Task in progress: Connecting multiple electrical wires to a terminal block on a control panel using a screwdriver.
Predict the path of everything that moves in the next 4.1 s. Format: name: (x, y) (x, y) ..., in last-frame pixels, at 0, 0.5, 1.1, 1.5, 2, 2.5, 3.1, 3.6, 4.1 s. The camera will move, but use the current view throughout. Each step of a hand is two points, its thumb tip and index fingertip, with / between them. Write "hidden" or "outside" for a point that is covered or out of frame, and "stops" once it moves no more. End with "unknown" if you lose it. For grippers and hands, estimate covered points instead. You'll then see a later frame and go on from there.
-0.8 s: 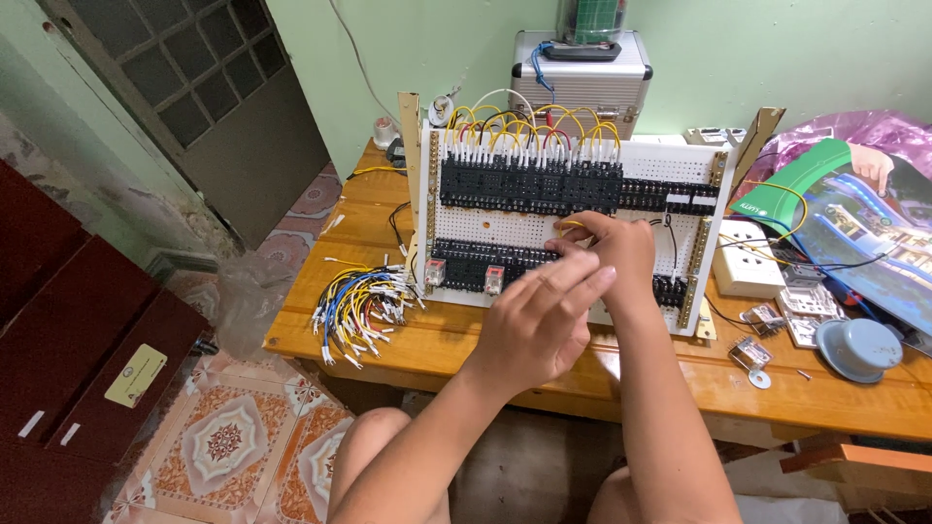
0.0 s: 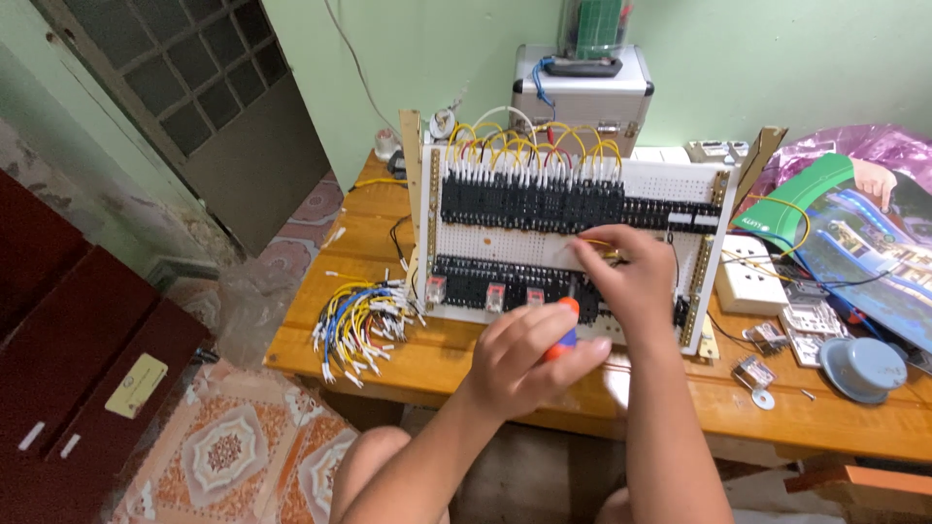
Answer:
orange and blue screwdriver: (565, 320) (520, 310) (518, 275) (536, 290) (556, 307) (575, 330) (598, 333) stops
short yellow wire with white ends: (594, 242) (572, 222) (572, 222) (572, 222) (580, 235) stops
left hand: (583, 349)/(607, 348) (510, 317)/(506, 310) (510, 289)/(505, 281) (533, 308)/(522, 292) (564, 335)/(562, 320) (587, 364)/(603, 366) (623, 363)/(627, 359) (627, 361)/(615, 333) (627, 363)/(611, 329)
right hand: (570, 243)/(580, 235) outside outside (652, 76)/(646, 88) (611, 279)/(603, 267) (601, 283)/(594, 270) (595, 276)/(582, 276) stops

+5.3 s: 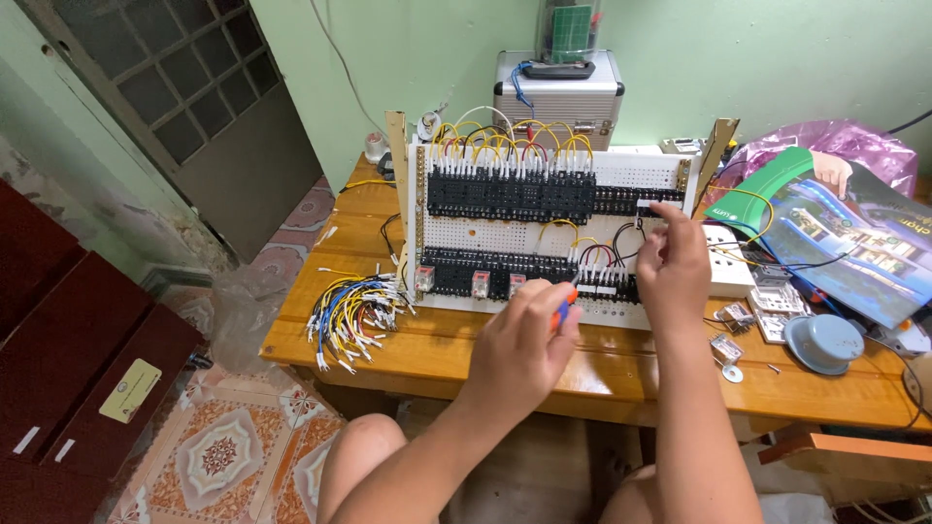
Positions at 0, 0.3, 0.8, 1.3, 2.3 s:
orange and blue screwdriver: (566, 298) (541, 275) (566, 281) (576, 287) (580, 290)
left hand: (571, 316)/(572, 290) (550, 290)/(541, 271) (572, 306)/(580, 299) (585, 325)/(595, 300) (606, 309)/(599, 286)
right hand: (654, 241)/(654, 210) (624, 246)/(602, 244) (589, 243)/(592, 243) (575, 246)/(582, 244) (575, 241)/(582, 249)

